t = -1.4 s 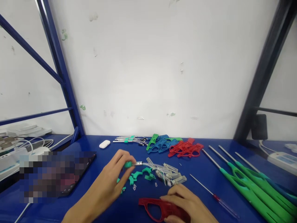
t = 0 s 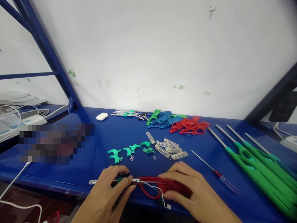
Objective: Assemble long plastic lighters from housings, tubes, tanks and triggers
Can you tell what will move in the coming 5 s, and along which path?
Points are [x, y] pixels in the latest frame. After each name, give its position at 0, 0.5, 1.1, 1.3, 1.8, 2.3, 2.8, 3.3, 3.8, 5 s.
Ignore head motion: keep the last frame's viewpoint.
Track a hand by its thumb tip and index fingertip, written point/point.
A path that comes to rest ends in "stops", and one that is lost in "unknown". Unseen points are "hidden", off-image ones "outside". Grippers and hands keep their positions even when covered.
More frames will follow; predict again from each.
green plastic trigger: [128, 151] [128, 151] [128, 151] [128, 151] [128, 151] [128, 151] [128, 151] [128, 151] [128, 153] [154, 186]
left hand: [129, 183]/[135, 179] [139, 179]/[147, 183] [142, 181]/[148, 185] [144, 180]/[148, 185] [145, 178]/[146, 183] [134, 181]/[148, 178] [134, 178]/[144, 181] [134, 169]/[140, 168] [130, 154]/[130, 154] [141, 180]/[151, 183]
right hand: [161, 193]/[155, 183] [162, 216]/[166, 193] [161, 200]/[168, 195] [163, 199]/[166, 194] [165, 188]/[166, 188] [166, 195]/[167, 193] [167, 193]/[165, 190] [168, 191]/[163, 188] [167, 189]/[166, 189] [172, 182]/[166, 185]

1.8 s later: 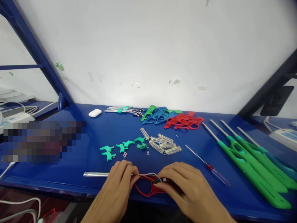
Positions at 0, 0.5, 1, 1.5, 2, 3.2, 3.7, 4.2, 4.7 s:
green plastic trigger: [121, 147] [121, 147] [121, 147] [121, 147] [120, 150] [146, 182] [150, 182] stops
left hand: [137, 174]/[138, 179] [126, 178]/[140, 174] [126, 175]/[135, 178] [126, 166]/[133, 165] [123, 151]/[123, 151] [132, 177]/[143, 179] [138, 176]/[149, 179] [137, 178]/[147, 184] [139, 176]/[149, 181]
right hand: [157, 184]/[158, 183] [158, 190]/[159, 189] [158, 189]/[157, 185] [160, 187]/[155, 184] [159, 185]/[158, 184] [163, 178]/[158, 180] [161, 182]/[160, 183] [163, 182]/[161, 185] [164, 184]/[161, 187]

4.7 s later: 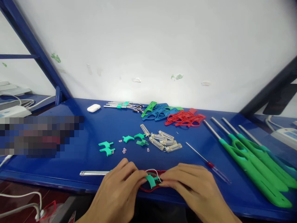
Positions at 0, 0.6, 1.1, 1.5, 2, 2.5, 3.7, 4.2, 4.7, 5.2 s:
left hand: [139, 173]/[149, 177] [140, 171]/[149, 175] [141, 170]/[146, 173] [139, 169]/[146, 172] [139, 169]/[146, 173] [139, 170]/[147, 174] [131, 169]/[148, 170] [134, 167]/[148, 170] [136, 170]/[147, 172] [135, 170]/[148, 172]
right hand: [165, 181]/[161, 184] [166, 172]/[160, 174] [161, 168]/[155, 173] [162, 163]/[154, 169] [160, 177]/[160, 181] [161, 178]/[161, 186] [162, 180]/[159, 181] [163, 178]/[159, 181] [161, 176]/[158, 177] [161, 178]/[161, 183]

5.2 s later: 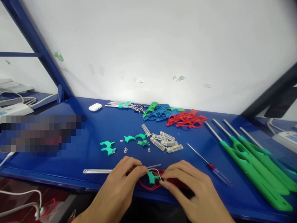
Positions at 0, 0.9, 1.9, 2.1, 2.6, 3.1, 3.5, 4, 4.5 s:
metal tube with green collar and wires: [115, 171] [114, 172] [114, 175] [114, 175] [113, 177] [113, 178] stops
green plastic trigger: [151, 178] [152, 177] [155, 180] [154, 181] [154, 181] [155, 182] [155, 183] stops
left hand: [136, 170]/[149, 172] [137, 167]/[150, 172] [149, 176]/[151, 178] [149, 176]/[153, 176] [140, 176]/[153, 178] [141, 177]/[155, 177] [133, 181]/[158, 175] [152, 182]/[154, 182] [148, 182]/[153, 180]

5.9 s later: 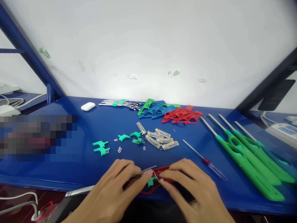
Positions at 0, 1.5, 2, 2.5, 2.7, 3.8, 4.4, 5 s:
metal tube with green collar and wires: [102, 186] [110, 177] [110, 177] [111, 177] [111, 177] [111, 170] stops
green plastic trigger: [151, 181] [149, 180] [149, 180] [149, 179] [149, 179] [148, 171] stops
clear plastic fuel tank: hidden hidden hidden hidden hidden [168, 146] [173, 150] [173, 149]
left hand: [130, 180]/[151, 175] [129, 173]/[142, 175] [131, 172]/[142, 174] [129, 174]/[142, 175] [129, 173]/[142, 175] [121, 152]/[127, 150] [119, 145]/[120, 150] [121, 144]/[123, 146]
right hand: [164, 181]/[159, 181] [159, 186]/[147, 174] [158, 185]/[147, 174] [158, 186]/[148, 178] [158, 186]/[147, 178] [172, 154]/[162, 148] [172, 151]/[169, 151] [173, 152]/[167, 149]

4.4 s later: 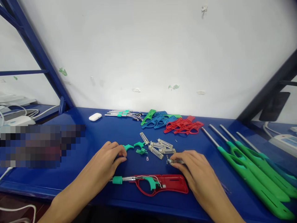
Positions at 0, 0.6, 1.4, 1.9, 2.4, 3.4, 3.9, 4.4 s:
clear plastic fuel tank: [175, 161] [176, 160] [176, 163] [176, 163] [170, 174] [166, 182] [164, 183] [162, 182]
left hand: [124, 155]/[124, 160] [125, 154]/[127, 156] [129, 153]/[127, 158] [131, 149]/[129, 153] [152, 165]/[159, 172] [163, 173]/[142, 184] [161, 172]/[136, 184] [159, 173]/[136, 184]
right hand: [174, 161]/[171, 162] [176, 163]/[170, 160] [175, 164]/[170, 161] [175, 164]/[170, 160] [168, 175]/[164, 171] [171, 179]/[162, 181] [170, 179]/[162, 183] [169, 179]/[160, 183]

